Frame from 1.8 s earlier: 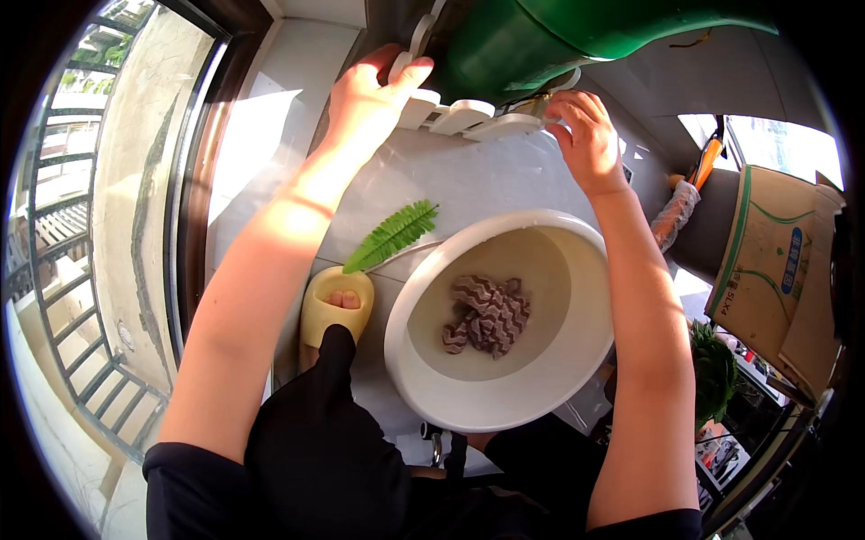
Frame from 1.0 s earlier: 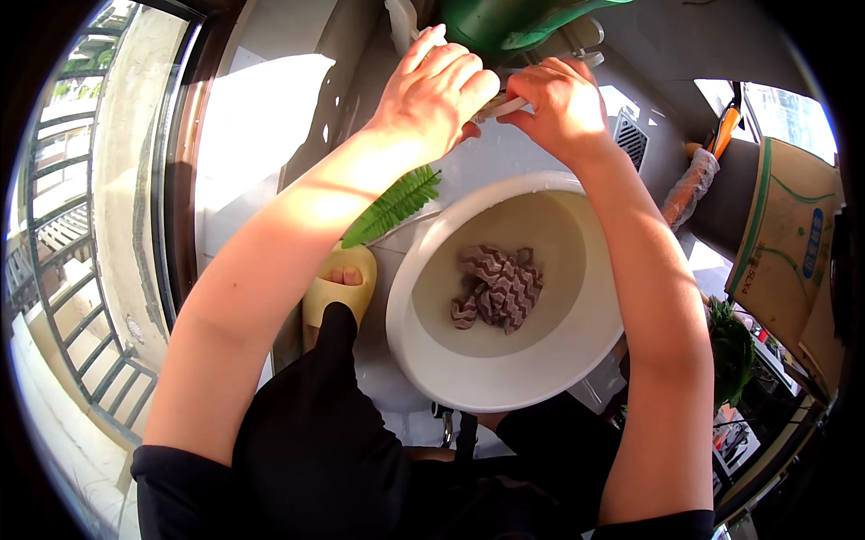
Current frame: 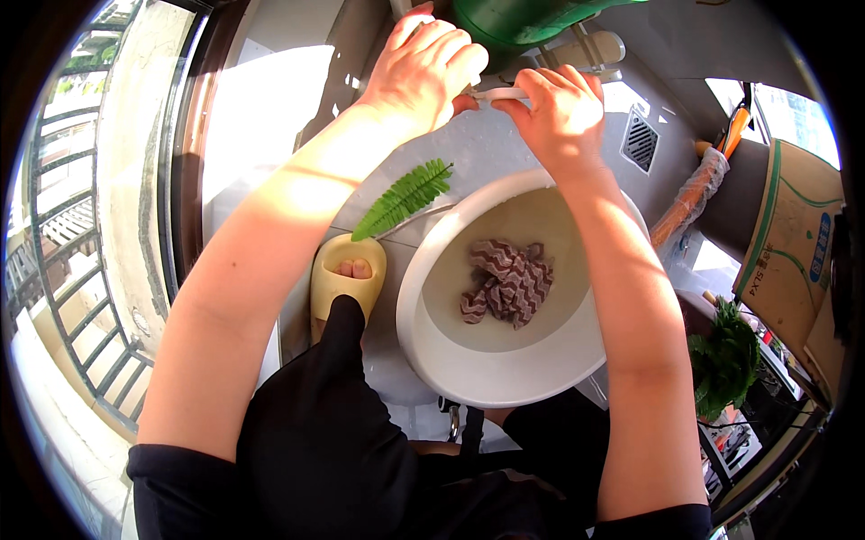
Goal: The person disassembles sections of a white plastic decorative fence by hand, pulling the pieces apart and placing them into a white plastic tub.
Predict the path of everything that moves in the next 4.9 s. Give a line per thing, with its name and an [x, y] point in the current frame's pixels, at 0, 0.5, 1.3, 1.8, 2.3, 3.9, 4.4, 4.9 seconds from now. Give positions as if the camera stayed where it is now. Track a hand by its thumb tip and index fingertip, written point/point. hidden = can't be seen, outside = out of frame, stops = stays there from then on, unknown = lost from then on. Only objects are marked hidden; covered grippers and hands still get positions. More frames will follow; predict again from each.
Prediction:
white three-slat fence panel: [511, 93] [502, 86] [552, 108] [602, 135] [622, 144] [713, 261] [688, 351] [694, 294]
white three-slat fence panel: [589, 50] [588, 46] [596, 51] [605, 70] [614, 71] [728, 183] [742, 319] [696, 320]
long white picket fence section: hidden hidden hidden [559, 43] [569, 34] [672, 46] [746, 275] [751, 281]
left hand: [471, 104]/[474, 63] [482, 85]/[481, 56] [442, 81]/[452, 48] [412, 74]/[420, 38] [407, 54]/[386, 21] [552, 170]/[563, 151] [696, 346]/[696, 324] [717, 289]/[711, 231]
right hand: [505, 102]/[526, 96] [498, 91]/[508, 89] [561, 128]/[575, 121] [617, 122]/[645, 101] [652, 142]/[652, 143] [738, 276]/[736, 269] [746, 344]/[743, 309] [702, 300]/[738, 251]

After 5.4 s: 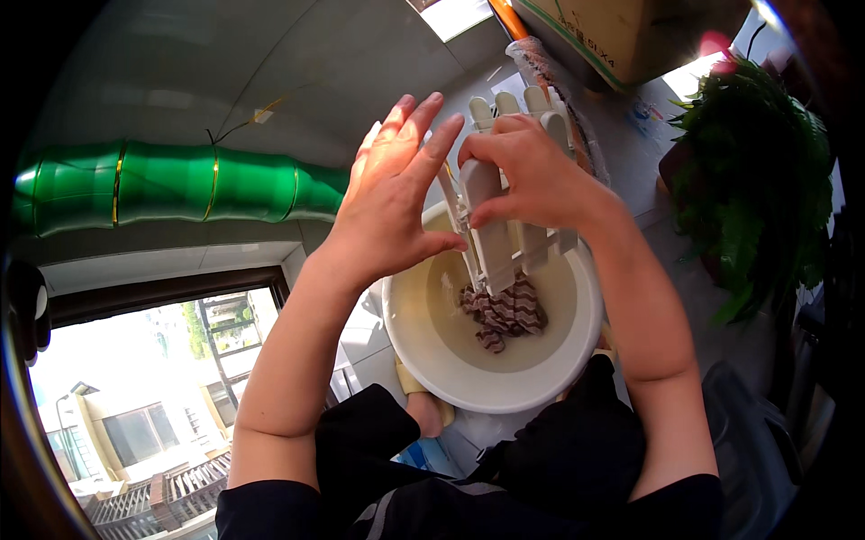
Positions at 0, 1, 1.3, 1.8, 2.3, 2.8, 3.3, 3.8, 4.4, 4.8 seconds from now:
white three-slat fence panel: [457, 223] [362, 207] [354, 211] [413, 272] [418, 274] [426, 268] [354, 215] [366, 250] [437, 232] [393, 242]
white three-slat fence panel: [524, 240] [539, 244] [544, 239] [531, 256] [538, 250] [538, 238] [548, 236] [513, 227] [511, 208] [516, 214]
long white picket fence section: [524, 108] [574, 121] [578, 119] [571, 119] [571, 128] [575, 126] [585, 124] [617, 123] [593, 203] [600, 204]
left hand: [457, 235]/[461, 123] [483, 260]/[442, 240] [478, 257]/[433, 235] [447, 244]/[447, 208] [440, 239]/[445, 221] [440, 229]/[442, 214] [443, 237]/[447, 226] [428, 314]/[446, 320] [420, 253]/[440, 247] [353, 274]/[364, 252]
right hand: [477, 219]/[467, 167] [494, 239]/[499, 211] [492, 234]/[499, 206] [482, 223]/[489, 187] [476, 216]/[483, 182] [473, 202]/[484, 175] [508, 217]/[515, 203] [512, 255]/[515, 253] [518, 279]/[520, 274] [530, 275]/[531, 275]

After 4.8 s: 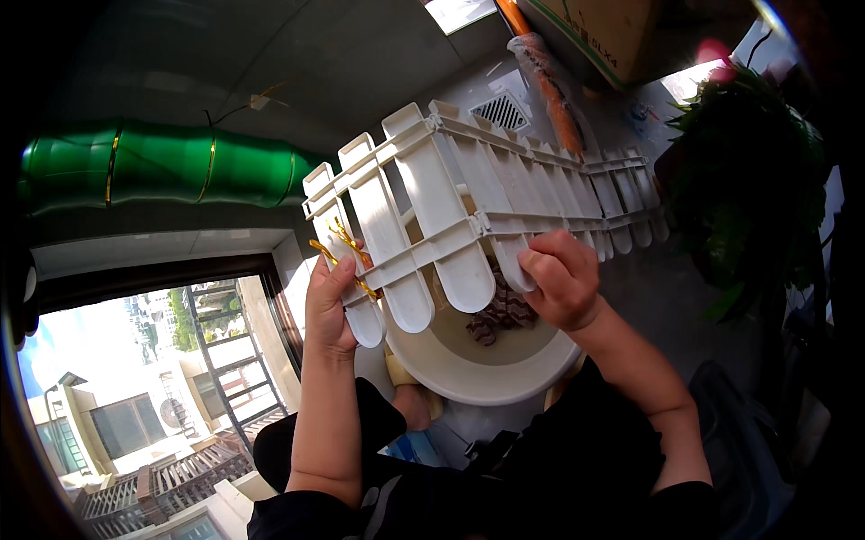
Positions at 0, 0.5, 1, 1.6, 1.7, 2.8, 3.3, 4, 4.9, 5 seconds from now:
white three-slat fence panel: [389, 227] [375, 244] [370, 253] [444, 279] [433, 280] [425, 281] [437, 281] [441, 278] [415, 257] [404, 252]
white three-slat fence panel: [514, 202] [510, 209] [527, 241] [538, 277] [541, 272] [552, 270] [550, 280] [554, 281] [542, 227] [535, 223]
long white picket fence section: [597, 196] [598, 188] [614, 182] [609, 188] [610, 184] [614, 200] stops
left hand: [347, 258]/[358, 237] [336, 275]/[332, 258] [343, 299]/[330, 264] [470, 269]/[463, 207] [473, 259]/[456, 215] [486, 229]/[455, 213] [492, 212]/[464, 205] [496, 213]/[468, 206] [467, 188]/[433, 187] [457, 186]/[427, 183]
right hand: [526, 263]/[528, 263] [528, 299]/[525, 256] [463, 223]/[472, 169] [486, 274]/[480, 208] [493, 267]/[491, 206] [508, 245]/[508, 221] [504, 232]/[512, 219] [510, 229]/[519, 218] [499, 267]/[494, 216] [507, 294]/[505, 243]

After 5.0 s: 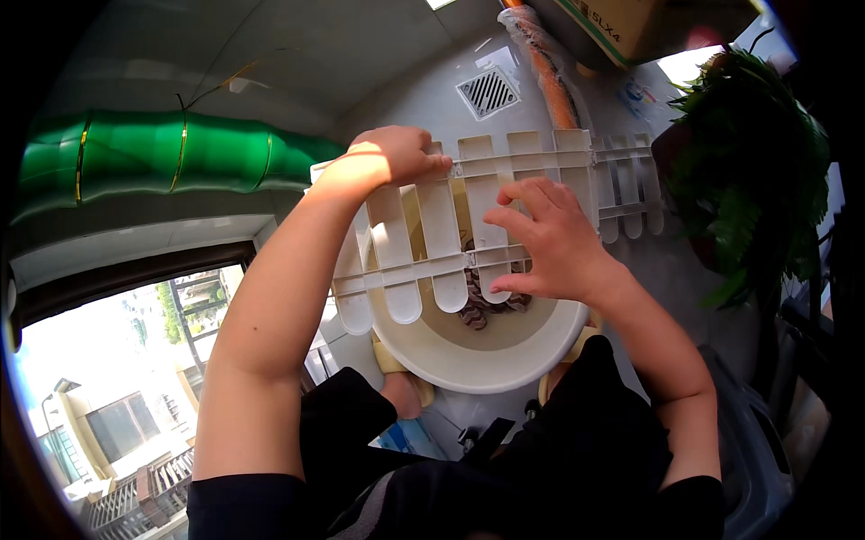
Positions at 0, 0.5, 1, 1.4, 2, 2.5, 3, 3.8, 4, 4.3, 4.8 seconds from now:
white three-slat fence panel: [391, 235] [380, 233] [463, 181] [477, 161] [394, 161] [387, 164] [403, 151] [412, 140] [402, 153] [380, 146] [370, 169]
white three-slat fence panel: [530, 202] [521, 198] [535, 158] [538, 147] [556, 151] [543, 161] [542, 154] [555, 153] [562, 155] [552, 135] [550, 203]
long white picket fence section: [615, 186] [613, 187] [625, 182] [622, 180] [629, 179] [625, 183] [630, 186] [639, 185] [640, 186] [639, 185] [657, 181]
left hand: [447, 163]/[414, 160] [433, 157]/[403, 148] [418, 144]/[410, 158] [457, 219]/[512, 212] [484, 248]/[431, 177] [465, 232]/[421, 177] [458, 225]/[423, 167] [480, 218]/[439, 162] [479, 218]/[446, 161] [454, 211]/[424, 162] [445, 257]/[415, 202]
right hand: [503, 279]/[501, 224] [490, 294]/[482, 240] [516, 217]/[501, 186] [520, 224]/[509, 181] [524, 232]/[516, 189] [518, 232]/[498, 197] [515, 225]/[493, 196] [513, 215]/[512, 180] [523, 214]/[515, 175] [526, 196]/[525, 151] [521, 151]/[555, 74]

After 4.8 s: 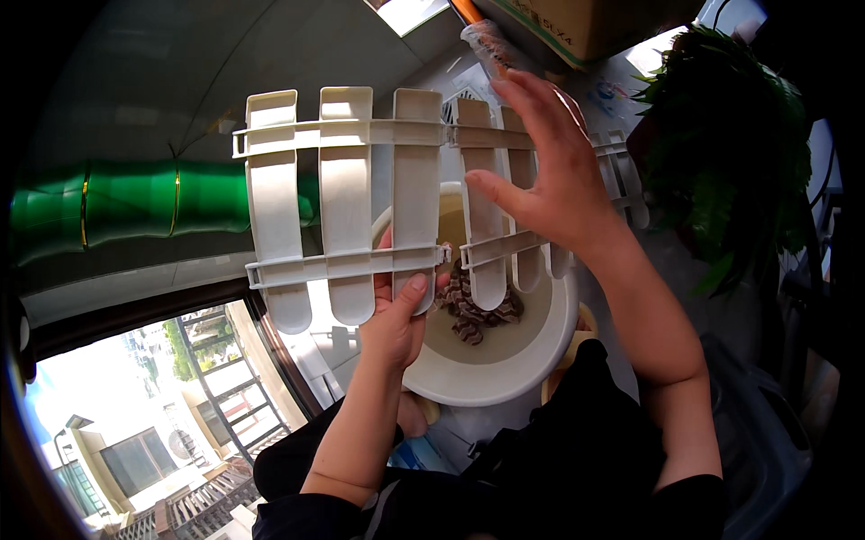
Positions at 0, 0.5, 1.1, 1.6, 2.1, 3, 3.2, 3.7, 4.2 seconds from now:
white three-slat fence panel: [347, 202] [378, 221] [334, 211] [408, 264] [449, 294] [475, 314] stops
white three-slat fence panel: [511, 216] [515, 224] [529, 257] [517, 272] [503, 282] [462, 277] [454, 284] [493, 292] [453, 314]
long white picket fence section: [615, 178] [599, 180] [594, 178] [562, 186] [561, 194] [580, 225] [576, 256] [574, 265] [581, 280]
left hand: [423, 278]/[392, 229] [440, 291]/[411, 242] [377, 284]/[361, 243] [406, 332]/[402, 302] [423, 329]/[426, 315] [415, 278]/[419, 260] [398, 273]/[386, 237] [490, 273]/[488, 241] [480, 243]/[464, 254]
right hand: [478, 170]/[500, 91] [472, 167]/[474, 116] [475, 189]/[465, 136] [493, 220]/[482, 173] [472, 236]/[459, 192] [516, 216]/[498, 169] [516, 250]/[507, 218] [513, 283]/[502, 240] [510, 260]/[514, 241]

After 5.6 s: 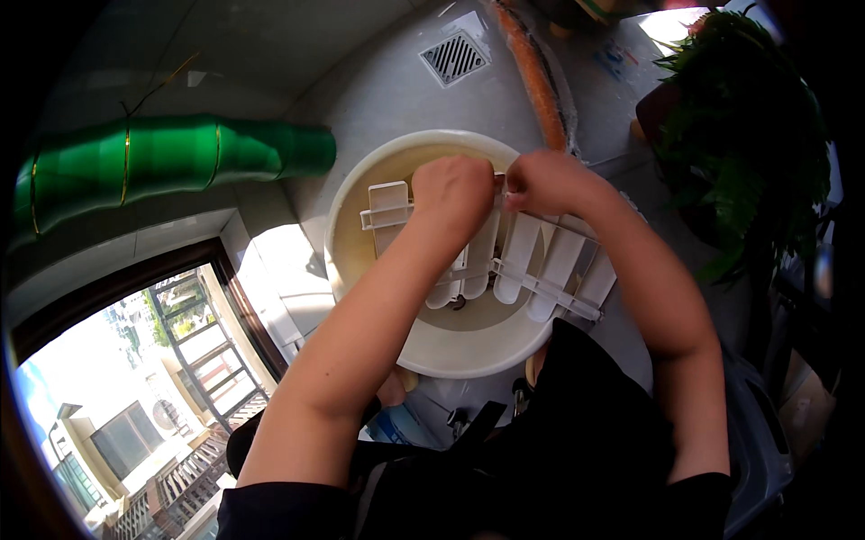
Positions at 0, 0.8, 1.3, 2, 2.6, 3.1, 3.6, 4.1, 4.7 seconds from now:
white three-slat fence panel: [435, 246] [434, 248] [406, 237] [417, 196] [381, 184] [401, 166] [378, 203] [369, 193] [355, 216]
long white picket fence section: [574, 263] [567, 271] [577, 197] [558, 168] [572, 178] [575, 190] [560, 190] [582, 201] [570, 165]
left hand: [491, 185]/[472, 187] [475, 185]/[468, 184] [447, 154]/[426, 158] [411, 292]/[434, 310] [465, 241]/[458, 219] [465, 250]/[453, 219] [435, 230]/[444, 209] [424, 236]/[412, 205] [389, 280]/[396, 250]
right hand: [513, 208]/[519, 197] [511, 204]/[507, 204] [488, 275]/[479, 199] [502, 221]/[487, 178] [510, 246]/[502, 211] [516, 252]/[497, 217] [499, 250]/[488, 217] [522, 239]/[500, 202] [573, 205]/[575, 155]

